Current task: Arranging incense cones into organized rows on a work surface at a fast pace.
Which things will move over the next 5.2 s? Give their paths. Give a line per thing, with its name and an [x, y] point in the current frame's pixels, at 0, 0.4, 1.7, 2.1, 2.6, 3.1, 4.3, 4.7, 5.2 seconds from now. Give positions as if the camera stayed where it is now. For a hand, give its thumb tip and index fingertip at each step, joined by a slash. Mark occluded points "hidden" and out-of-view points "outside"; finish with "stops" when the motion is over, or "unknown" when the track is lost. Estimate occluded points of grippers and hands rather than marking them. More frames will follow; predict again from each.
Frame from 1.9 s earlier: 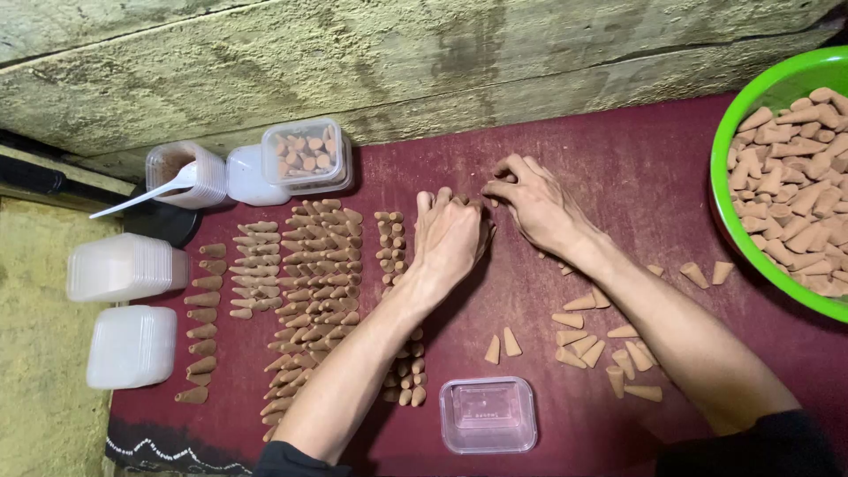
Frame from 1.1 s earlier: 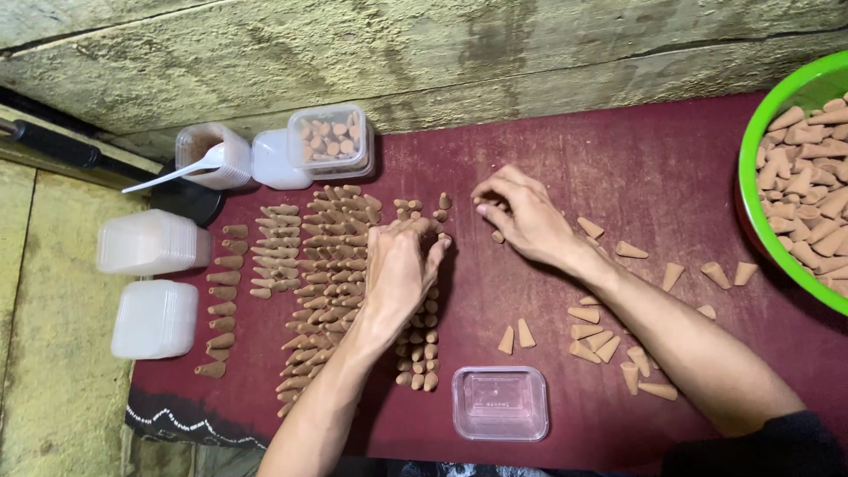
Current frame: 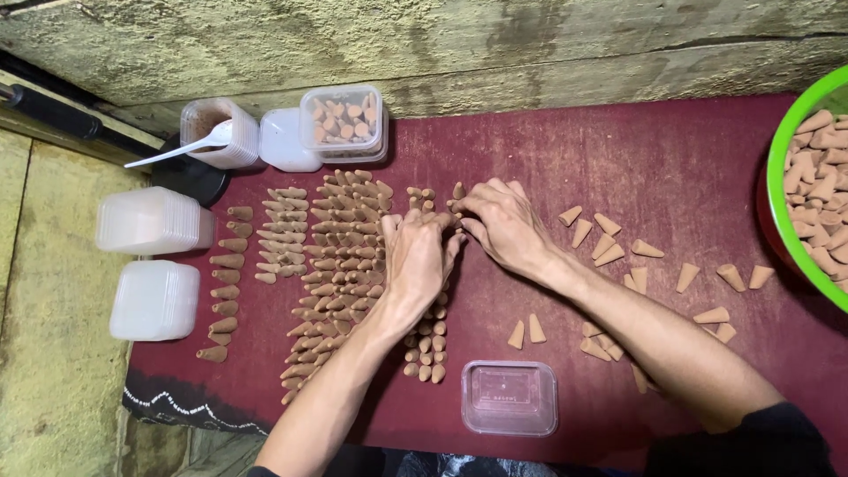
tan incense cone: hidden hidden hidden [505, 223] [465, 227] [462, 234] [464, 202] [462, 186] [476, 186]
tan incense cone: [570, 215] [570, 215] [573, 223] [574, 227] [554, 214] [513, 215] [478, 207] [479, 184] [487, 188]
left hand: [455, 241]/[454, 233] [449, 247]/[450, 232] [515, 241]/[514, 232] [505, 243]/[508, 232] [466, 240]/[466, 229] [464, 240]/[464, 233] [465, 214]/[465, 200] [460, 191]/[459, 184] [472, 192]/[473, 184]
right hand: [463, 225]/[459, 213] [467, 227]/[463, 213] [580, 220]/[571, 214] [579, 226]/[571, 220] [559, 223]/[555, 207] [516, 226]/[509, 208] [480, 224]/[470, 199] [480, 191]/[474, 181] [488, 195]/[482, 185]

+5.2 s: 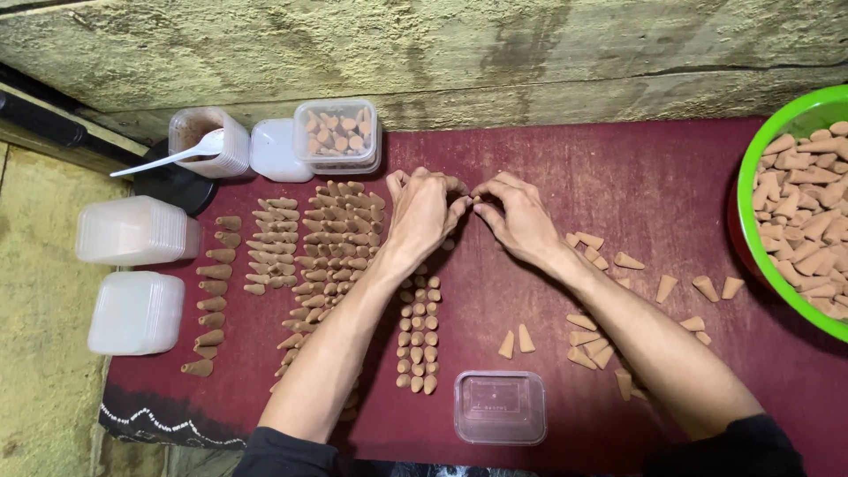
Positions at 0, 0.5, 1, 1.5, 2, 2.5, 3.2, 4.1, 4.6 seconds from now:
tan incense cone: hidden hidden [500, 244] [476, 234] [451, 225] [460, 216] hidden hidden hidden
tan incense cone: hidden hidden hidden hidden hidden hidden hidden [564, 258] [536, 259]
left hand: [463, 205]/[464, 196] [440, 223]/[444, 207] [454, 218]/[458, 212] [454, 215]/[460, 212] [435, 218]/[439, 208] [441, 253]/[436, 243] [463, 222]/[462, 226] [560, 278]/[551, 258] [551, 268]/[547, 253]
right hand: [478, 207]/[473, 198] [486, 220]/[481, 194] [496, 226]/[492, 202] [483, 241]/[482, 225] [456, 240]/[450, 229] [484, 225]/[484, 218] [491, 225]/[488, 207] [601, 251]/[598, 236] [601, 282]/[595, 271]

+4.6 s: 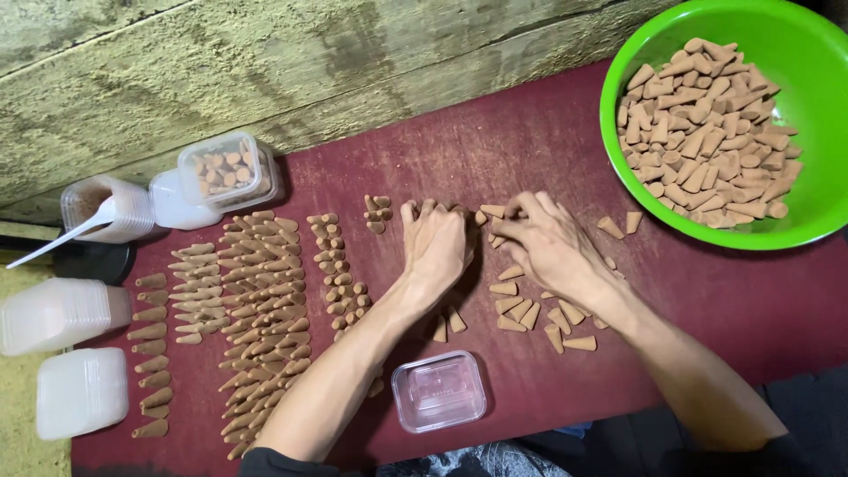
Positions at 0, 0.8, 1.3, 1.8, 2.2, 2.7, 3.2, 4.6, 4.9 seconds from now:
tan incense cone: [437, 242] [400, 254] [364, 245] [378, 235] [381, 237] [379, 238] hidden hidden hidden
tan incense cone: [498, 241] [435, 231] [393, 224] stops
tan incense cone: hidden hidden hidden hidden hidden hidden hidden [577, 250] [534, 249]
tan incense cone: hidden hidden hidden hidden hidden hidden hidden [532, 263] [490, 254]
left hand: [465, 246]/[460, 232] [402, 268]/[403, 262] [366, 260]/[363, 256] [378, 248]/[375, 246] [377, 243]/[374, 241] [381, 245]/[378, 240] [377, 255]/[368, 242] [528, 283]/[529, 260] [495, 265]/[489, 254]
right hand: [509, 247]/[502, 238] [515, 257]/[498, 242] [395, 234]/[389, 223] [393, 233]/[389, 222] [388, 231]/[386, 219] [396, 234]/[394, 223] [485, 229]/[486, 218] [594, 257]/[588, 244] [547, 255]/[541, 245]

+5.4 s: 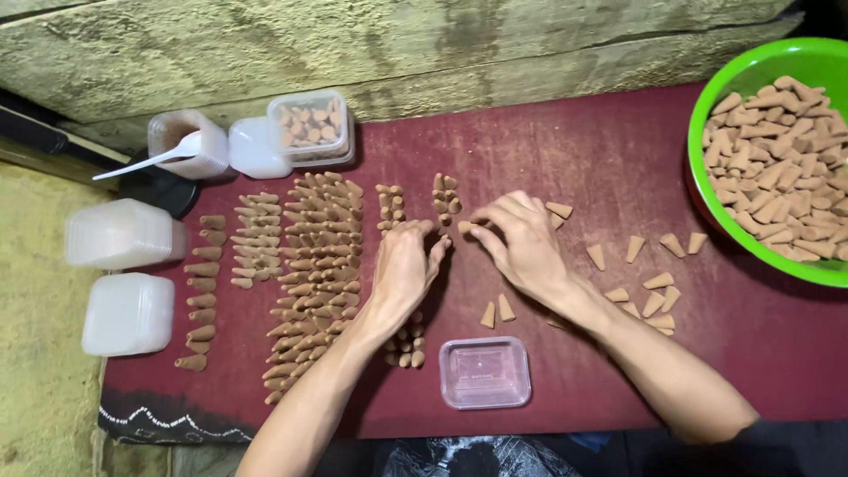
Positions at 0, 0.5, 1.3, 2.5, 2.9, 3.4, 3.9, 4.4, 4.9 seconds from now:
tan incense cone: [488, 315] [488, 315] [488, 315] hidden [493, 306] [474, 273] [446, 251] [448, 247] [453, 247]
tan incense cone: [616, 294] [616, 294] [616, 294] [613, 295] [614, 293] [559, 275] [459, 233] stops
left hand: [443, 244]/[440, 239] [447, 243]/[442, 240] [452, 250]/[445, 240] [519, 328]/[508, 297] [516, 332]/[511, 308] [487, 286]/[482, 276] [444, 261]/[440, 252] stops
right hand: [473, 229]/[472, 222] [461, 220]/[459, 218] [484, 231]/[483, 214] [618, 301]/[613, 288] [615, 299]/[612, 290] [558, 281]/[553, 266] [462, 239]/[461, 231] [460, 236]/[462, 226] [468, 242]/[471, 228]

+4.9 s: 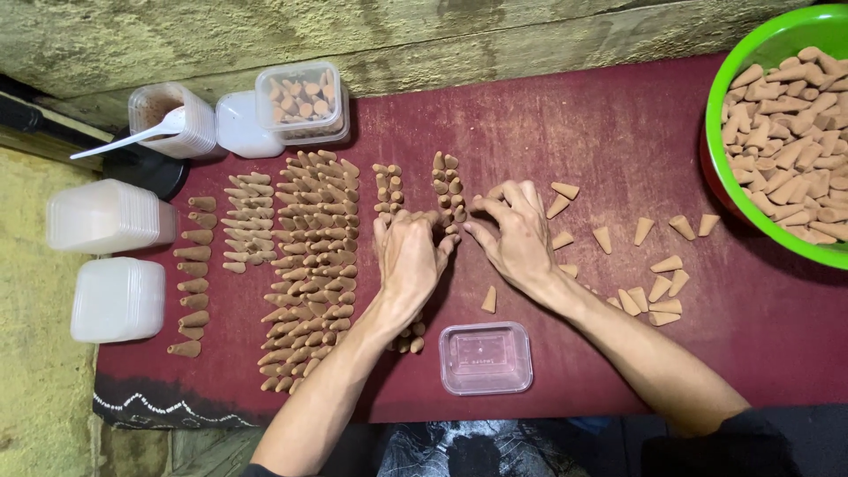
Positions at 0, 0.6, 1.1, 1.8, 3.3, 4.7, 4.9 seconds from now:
tan incense cone: [565, 286] [565, 286] [569, 285] [576, 285] [469, 254] [461, 245] [461, 245]
tan incense cone: hidden hidden [622, 317] [602, 309] [522, 272] hidden hidden
left hand: [446, 244]/[441, 230] [481, 258]/[467, 245] [592, 309]/[595, 286] [578, 294]/[586, 263] [477, 263]/[476, 249] [479, 273]/[467, 279] [511, 290]/[507, 281]
right hand: [468, 224]/[472, 210] [600, 268]/[607, 254] [623, 323]/[637, 309] [596, 318]/[611, 307] [523, 279]/[522, 267] [608, 297]/[617, 284] [636, 341]/[636, 330]

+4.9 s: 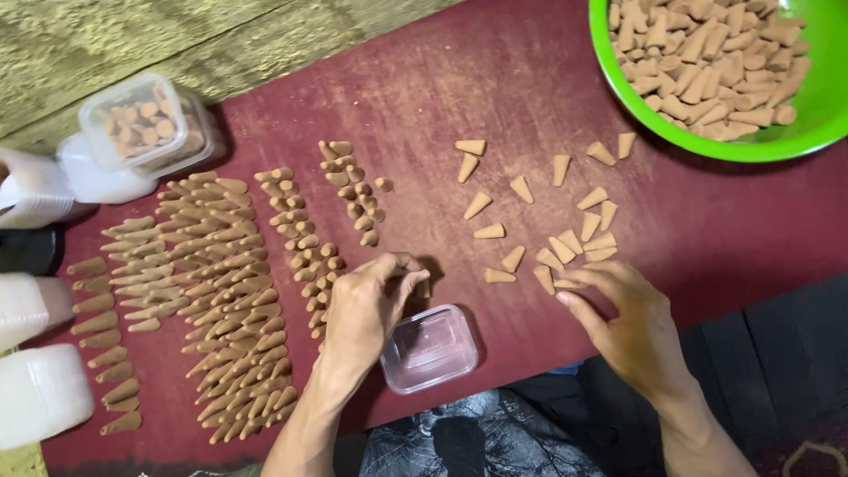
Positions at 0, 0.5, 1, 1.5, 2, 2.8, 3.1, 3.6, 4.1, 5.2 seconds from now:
tan incense cone: [567, 284] [579, 278] [518, 288] [382, 244] [363, 230] hidden hidden hidden hidden hidden
tan incense cone: [477, 205] [477, 205] [477, 205] [477, 205] [477, 205] [473, 207] [471, 208] [394, 248] [368, 258] hidden
left hand: [423, 277]/[418, 268] [496, 291]/[484, 286] [493, 302]/[492, 282] [382, 274]/[376, 243] [383, 266]/[366, 235] [391, 267]/[369, 234] [401, 274]/[379, 243] [374, 289]/[357, 265] [374, 283]/[365, 264] [487, 298]/[474, 261]
right hand: [563, 295]/[561, 283] [579, 283]/[581, 269] [517, 300]/[513, 282] [390, 247]/[381, 233] [376, 238]/[372, 227] [424, 225]/[419, 215] [483, 212]/[473, 206] [396, 259]/[384, 245] [370, 264]/[360, 254] [521, 250]/[530, 239]

